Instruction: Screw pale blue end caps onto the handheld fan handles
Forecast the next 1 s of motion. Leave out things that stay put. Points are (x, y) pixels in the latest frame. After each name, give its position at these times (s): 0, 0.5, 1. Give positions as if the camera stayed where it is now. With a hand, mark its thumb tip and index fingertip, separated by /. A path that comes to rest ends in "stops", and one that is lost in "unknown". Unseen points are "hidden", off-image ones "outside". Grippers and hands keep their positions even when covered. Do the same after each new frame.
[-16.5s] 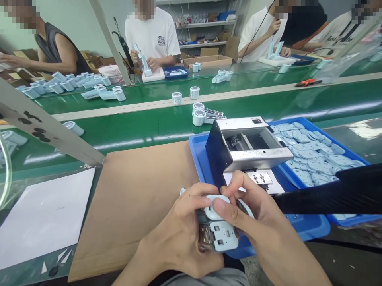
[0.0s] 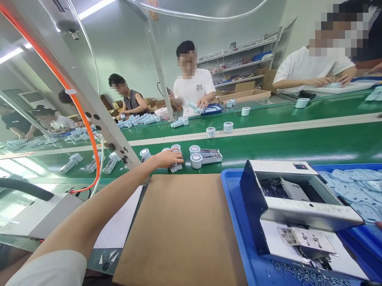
pair of pale blue fan handles: (174, 160) (191, 207) (218, 252)
left hand: (180, 169)/(184, 163) (201, 230)/(199, 188) (225, 279)/(221, 222)

